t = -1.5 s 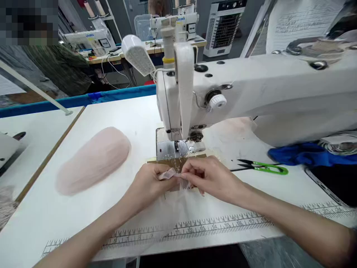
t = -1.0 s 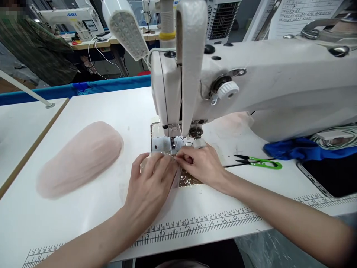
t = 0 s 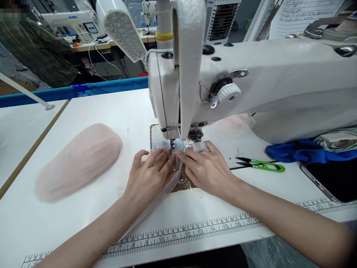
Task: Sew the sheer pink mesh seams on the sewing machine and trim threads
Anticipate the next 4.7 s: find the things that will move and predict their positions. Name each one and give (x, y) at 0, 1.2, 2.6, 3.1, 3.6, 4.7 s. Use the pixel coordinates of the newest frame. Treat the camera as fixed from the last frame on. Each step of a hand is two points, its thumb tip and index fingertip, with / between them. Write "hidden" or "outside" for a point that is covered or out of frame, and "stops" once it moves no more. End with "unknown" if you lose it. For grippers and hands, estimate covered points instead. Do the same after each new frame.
sheer pink mesh piece: (172, 179) (171, 176) (177, 170) (177, 163) (174, 155) (172, 156)
left hand: (174, 166)/(176, 155) (176, 180)/(172, 167) (172, 178)/(181, 170) (169, 176)/(180, 165) (167, 163)/(175, 153) (164, 167)/(175, 157)
right hand: (189, 159)/(181, 156) (186, 163)/(177, 164) (190, 167)/(187, 172) (191, 164)/(185, 169) (189, 153)/(181, 157) (187, 159)/(179, 158)

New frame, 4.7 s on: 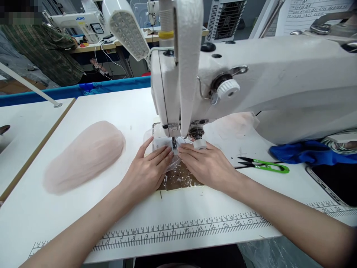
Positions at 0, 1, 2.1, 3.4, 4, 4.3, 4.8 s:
sheer pink mesh piece: (173, 154) (171, 156) (177, 153) (179, 148) stops
left hand: (166, 164)/(177, 154) (166, 161)/(165, 158) (164, 164)/(179, 156) (160, 164)/(175, 151) stops
right hand: (189, 157)/(180, 156) (183, 168)/(171, 165) (183, 155)/(182, 146) (185, 157)/(182, 161) (187, 159)/(181, 163) (186, 158)/(180, 161) (182, 159)/(179, 157)

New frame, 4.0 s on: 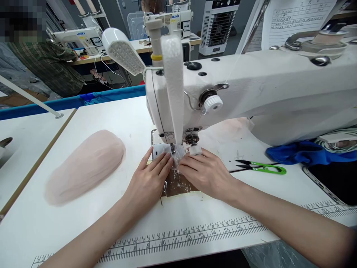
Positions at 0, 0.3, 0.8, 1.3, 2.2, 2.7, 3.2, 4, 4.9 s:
sheer pink mesh piece: (177, 154) (177, 153) (175, 152) (174, 151) (173, 151) (173, 151) (174, 150) (172, 150) (174, 175)
left hand: (162, 170)/(175, 159) (161, 170)/(175, 158) (162, 168)/(174, 157) (162, 166)/(172, 154) (160, 164)/(168, 153) (163, 167)/(172, 154) (164, 167)/(172, 154) (163, 163)/(171, 150) (173, 178)/(178, 167)
right hand: (185, 164)/(180, 168) (185, 164)/(179, 167) (180, 165)/(177, 163) (179, 167)/(177, 162) (185, 158)/(181, 159) (189, 162)/(178, 161) (189, 160)/(177, 159) (190, 157)/(176, 154) (183, 191)/(181, 189)

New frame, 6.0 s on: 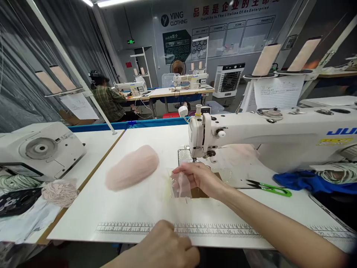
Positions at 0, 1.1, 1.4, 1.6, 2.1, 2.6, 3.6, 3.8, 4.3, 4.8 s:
sheer pink mesh piece: (176, 195) (137, 159) (139, 162) (143, 163) stops
sheer pink mesh piece: hidden hidden hidden hidden (237, 157) (225, 189) (203, 203) (199, 201) stops
left hand: (197, 262)/(182, 265) (136, 144)/(137, 147) (134, 151)/(136, 146) (135, 148)/(138, 141) (172, 178)/(185, 168) (225, 201)/(223, 194) (203, 188)/(203, 184) (190, 184)/(196, 180) (202, 181)/(196, 184) (201, 182)/(195, 182)
right hand: (181, 164)/(174, 174) (152, 156)/(149, 145) (155, 165)/(157, 151) (168, 179)/(164, 165) (243, 163)/(234, 162) (228, 184)/(221, 183) (202, 179)/(202, 183) (201, 180)/(201, 181) (209, 182)/(206, 183) (202, 179)/(202, 182)

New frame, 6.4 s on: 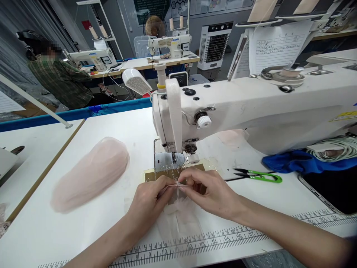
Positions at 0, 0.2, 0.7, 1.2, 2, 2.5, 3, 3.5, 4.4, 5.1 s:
sheer pink mesh piece: (180, 216) (180, 217) (175, 222) (177, 221) (183, 205) (181, 201) (179, 195) (178, 191) (179, 184) (176, 172)
left hand: (171, 185)/(173, 189) (172, 186)/(173, 190) (175, 192)/(178, 191) (171, 185)/(169, 186) (179, 191)/(181, 179) (177, 182)/(179, 169) (176, 179)/(180, 167) (174, 177)/(178, 165) (168, 186)/(167, 197) (175, 175)/(169, 187)
right hand: (182, 187)/(180, 185) (183, 189)/(179, 187) (193, 201)/(182, 207) (180, 181)/(180, 186) (192, 159)/(199, 159) (183, 177)/(178, 167) (183, 173)/(179, 166) (183, 172)/(179, 165) (189, 186)/(189, 187) (189, 166)/(184, 168)

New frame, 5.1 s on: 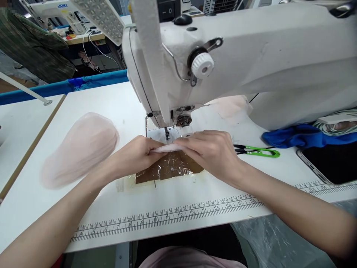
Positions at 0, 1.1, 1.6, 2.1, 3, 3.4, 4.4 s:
sheer pink mesh piece: (168, 148) (170, 155) (169, 148) (169, 152) (170, 149) (168, 143) (167, 136)
left hand: (167, 152)/(161, 164) (161, 163)/(173, 153) (161, 153)/(171, 142) (163, 156)/(173, 150) (163, 157)/(173, 148) (163, 151)/(172, 142) (160, 152)/(168, 144)
right hand: (182, 141)/(177, 144) (181, 153)/(178, 160) (180, 142)/(176, 148) (177, 148)/(175, 154) (179, 146)/(175, 151) (180, 139)/(175, 145) (180, 144)/(174, 148)

